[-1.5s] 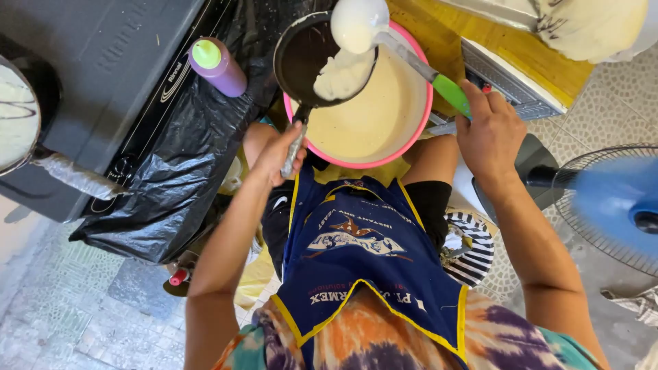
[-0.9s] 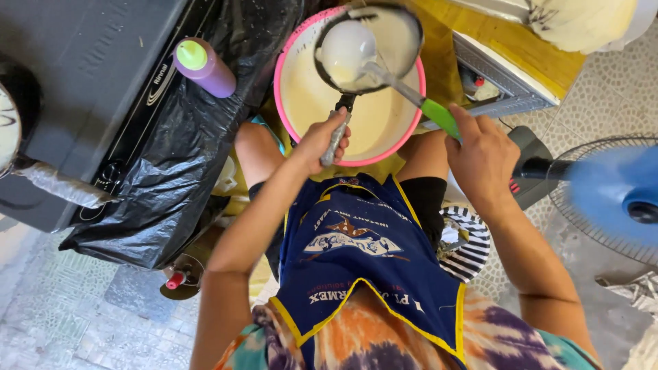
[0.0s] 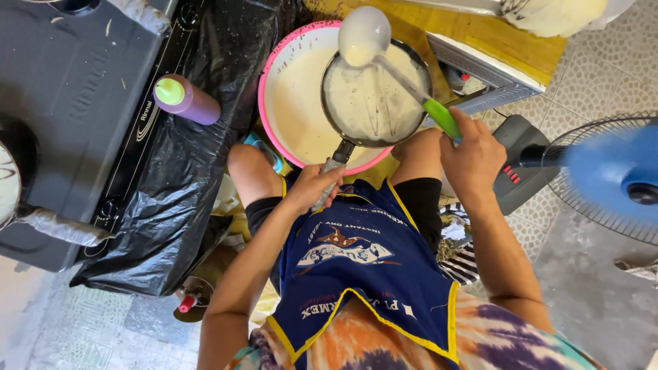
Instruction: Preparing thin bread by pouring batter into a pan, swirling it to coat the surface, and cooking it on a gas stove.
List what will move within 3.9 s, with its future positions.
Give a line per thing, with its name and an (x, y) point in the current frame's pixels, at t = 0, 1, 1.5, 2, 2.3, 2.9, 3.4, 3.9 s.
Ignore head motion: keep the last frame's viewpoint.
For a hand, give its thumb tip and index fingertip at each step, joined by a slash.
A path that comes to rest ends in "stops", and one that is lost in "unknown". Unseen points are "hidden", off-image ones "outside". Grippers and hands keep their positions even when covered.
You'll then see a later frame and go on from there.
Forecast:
black frying pan with wrapped handle: (376, 92) (356, 97) (349, 92) (340, 84) (326, 80) outside outside outside
black frying pan with wrapped handle: (134, 10) (134, 10) (134, 10) (134, 10) (134, 10) outside outside outside
ladle with green handle: (401, 77) (385, 139) (373, 146) (386, 154) stops
left hand: (344, 169)/(340, 182) (297, 161)/(278, 163) (298, 159)/(280, 160) (304, 158)/(289, 166) (303, 156)/(289, 164) (234, 54)/(248, 72) outside (281, 67)/(300, 90)
right hand: (448, 137)/(453, 110) (411, 158)/(420, 153) (395, 165)/(395, 144) (475, 244)/(493, 236) (431, 120)/(425, 105) outside (459, 47)/(425, 42) (525, 72)/(568, 43)

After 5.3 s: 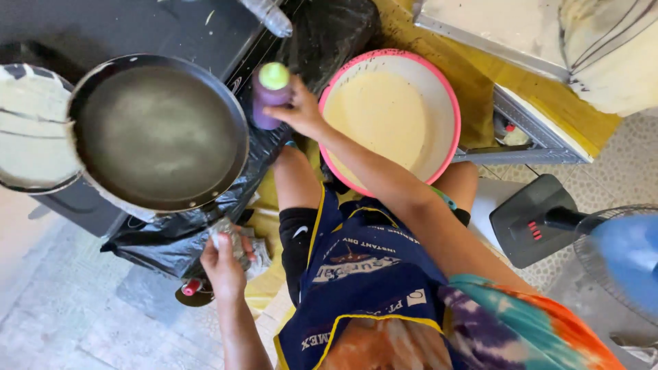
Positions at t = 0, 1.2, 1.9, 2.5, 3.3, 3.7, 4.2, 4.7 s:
black frying pan with wrapped handle: (158, 134) (389, 114) (276, 121) (373, 118) (362, 90) (354, 80) (413, 120) (435, 111)
ladle with green handle: (444, 199) (444, 199) (457, 174) (469, 150) (435, 111) (432, 101) (454, 113) (501, 119)
purple squeeze bottle with green cap: (271, 96) (478, 141) (348, 107) (258, 84) stops
left hand: (225, 232)/(239, 231) (349, 190)/(355, 199) (292, 231)/(292, 230) (337, 180)/(317, 188) (338, 146)/(336, 163) (347, 166)/(356, 173) (386, 154)/(381, 170) (389, 184)/(379, 194)
right hand: (266, 112)/(279, 73) (446, 141)/(474, 115) (351, 159)/(350, 141) (505, 163)/(502, 160) (503, 157)/(494, 136) (502, 151)/(493, 129) (498, 171)/(503, 144) (538, 185)/(551, 160)

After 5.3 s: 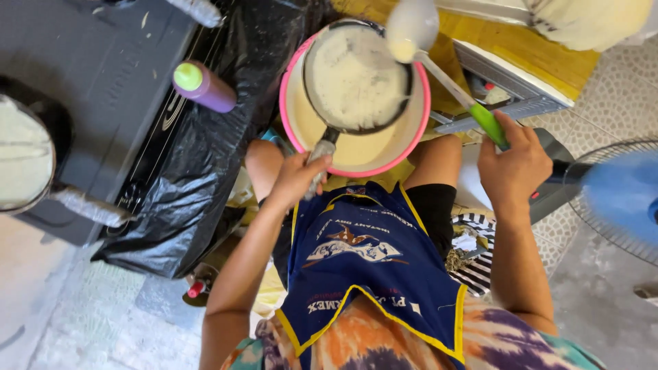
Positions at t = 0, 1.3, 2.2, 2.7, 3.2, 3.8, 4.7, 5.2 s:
black frying pan with wrapped handle: (358, 77) (345, 84) (18, 141) (6, 155) (27, 166) stops
black frying pan with wrapped handle: (16, 152) (16, 152) outside (559, 9) outside outside outside outside
ladle with green handle: (447, 82) hidden (408, 161) stops
thin crepe with dark stripes: (18, 152) (18, 152) (141, 15) outside outside outside outside outside
left hand: (329, 157)/(324, 166) (314, 164)/(307, 168) (65, 194)/(89, 189) (57, 194)/(85, 190) (208, 219)/(197, 202) (395, 146)/(368, 106) outside outside
right hand: (487, 140)/(496, 115) (220, 169)/(218, 163) (294, 107)/(260, 95) (504, 116)/(507, 96) (553, 77)/(587, 48) (387, 100)/(346, 129) outside outside

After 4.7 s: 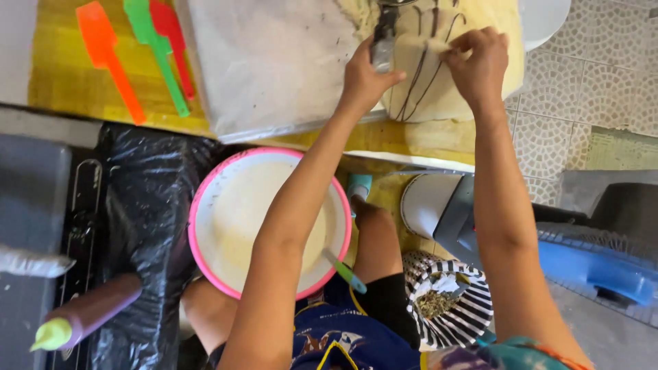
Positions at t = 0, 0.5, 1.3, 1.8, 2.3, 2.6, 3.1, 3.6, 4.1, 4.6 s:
black frying pan with wrapped handle: (385, 26) (408, 4) outside outside (239, 313) (233, 312) outside (125, 363) (220, 279) (213, 289)
ladle with green handle: (342, 269) (342, 269) (342, 269) (342, 269) (342, 269) (342, 269) (342, 269) (342, 269) (342, 248) (283, 290)
purple squeeze bottle with green cap: (90, 311) (90, 311) (90, 311) (132, 323) (308, 322) (321, 321) (148, 298) (96, 306) stops
thin crepe with dark stripes: (442, 67) (446, 64) hidden hidden (471, 62) stops
left hand: (405, 71)/(381, 35) (424, 30)/outside outside outside (256, 362)/(259, 369) (254, 365)/outside outside outside (221, 351)/(203, 366) (210, 342)/(214, 360)
right hand: (446, 53)/(452, 50) (448, 42)/(465, 12) (205, 285)/(167, 274) (117, 345)/(107, 309) (298, 353)/(300, 308) (312, 352)/(312, 302) (134, 333)/(115, 301) (315, 276)/(312, 257) (386, 249)/(381, 248) (354, 298)/(338, 275)

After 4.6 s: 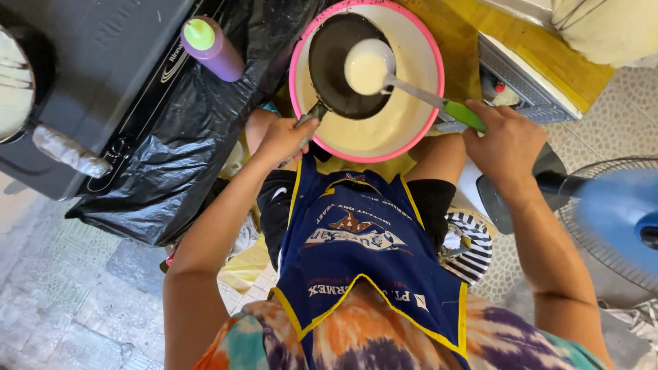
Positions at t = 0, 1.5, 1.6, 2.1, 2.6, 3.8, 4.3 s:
black frying pan with wrapped handle: (352, 66) (411, 81) (413, 77) (427, 72) (378, 67) outside outside
ladle with green handle: (416, 92) (444, 74) (468, 68) (474, 69) (442, 109) (421, 148) (421, 148)
left hand: (316, 120)/(307, 142) (366, 139)/(355, 154) (365, 144)/(353, 159) (369, 149)/(363, 162) (320, 135)/(302, 136) (324, 86)/(323, 109) outside
right hand: (473, 128)/(473, 98) (470, 129)/(479, 105) (488, 129)/(499, 105) (500, 134)/(514, 108) (463, 139)/(470, 126) outside outside

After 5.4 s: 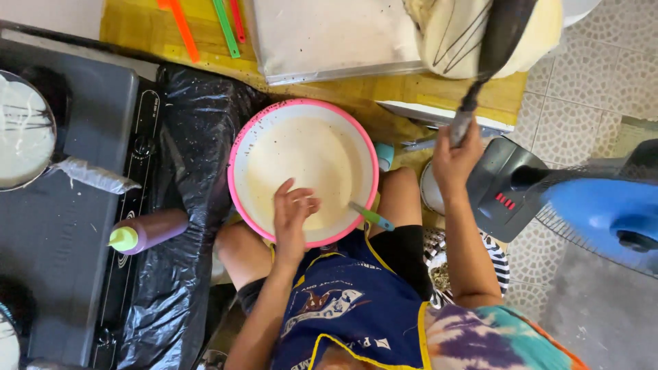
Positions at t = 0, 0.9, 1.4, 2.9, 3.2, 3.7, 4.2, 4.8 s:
black frying pan with wrapped handle: (508, 31) (37, 364) (308, 239) (207, 255) (246, 224) (242, 227) (196, 238) (215, 204)
ladle with green handle: (368, 215) (368, 215) (368, 215) (355, 217) (370, 189) (331, 208) (278, 185) (276, 223)
purple squeeze bottle with green cap: (150, 230) (184, 222) (364, 210) (144, 232) stops
left hand: (302, 202)/(288, 182) outside (313, 285)/(309, 294) (246, 311)/(244, 332) (257, 272)/(245, 285) (249, 255)/(248, 271) (219, 260)/(236, 272) (259, 245)/(273, 251)
right hand: (447, 133)/(464, 119) (161, 243)/(176, 194) (341, 228)/(351, 197) (369, 219)/(376, 223) (396, 191)/(394, 190) (395, 225)/(384, 202) (355, 212)/(333, 201) (356, 253)/(338, 241)

